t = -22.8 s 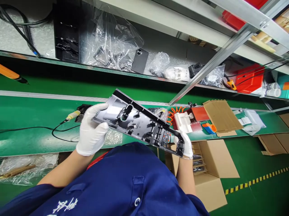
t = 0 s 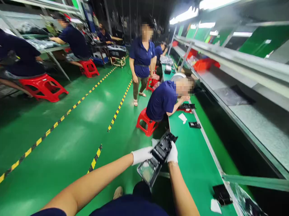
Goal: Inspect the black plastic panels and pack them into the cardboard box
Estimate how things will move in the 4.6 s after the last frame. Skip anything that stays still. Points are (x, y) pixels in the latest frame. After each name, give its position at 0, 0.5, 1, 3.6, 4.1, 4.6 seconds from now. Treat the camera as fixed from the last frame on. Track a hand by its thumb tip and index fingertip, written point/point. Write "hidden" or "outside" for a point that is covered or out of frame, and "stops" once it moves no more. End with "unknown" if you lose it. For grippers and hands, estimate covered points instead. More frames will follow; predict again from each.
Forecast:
long black plastic panel: (146, 163) (173, 112) (171, 106) (168, 103) (167, 102) (166, 101)
clear plastic bag: (147, 187) (176, 115) (173, 104) hidden (183, 91) (183, 91)

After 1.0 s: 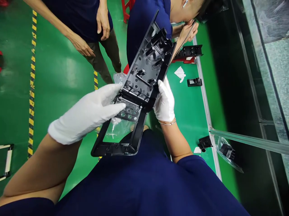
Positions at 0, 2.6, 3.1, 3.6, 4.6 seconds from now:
long black plastic panel: (138, 93) (122, 87) (113, 88) (102, 89) (102, 89)
right hand: (159, 81)/(159, 64) (145, 100)/(136, 99) (169, 123)/(166, 114) (159, 143)/(163, 133) (159, 137)/(160, 128)

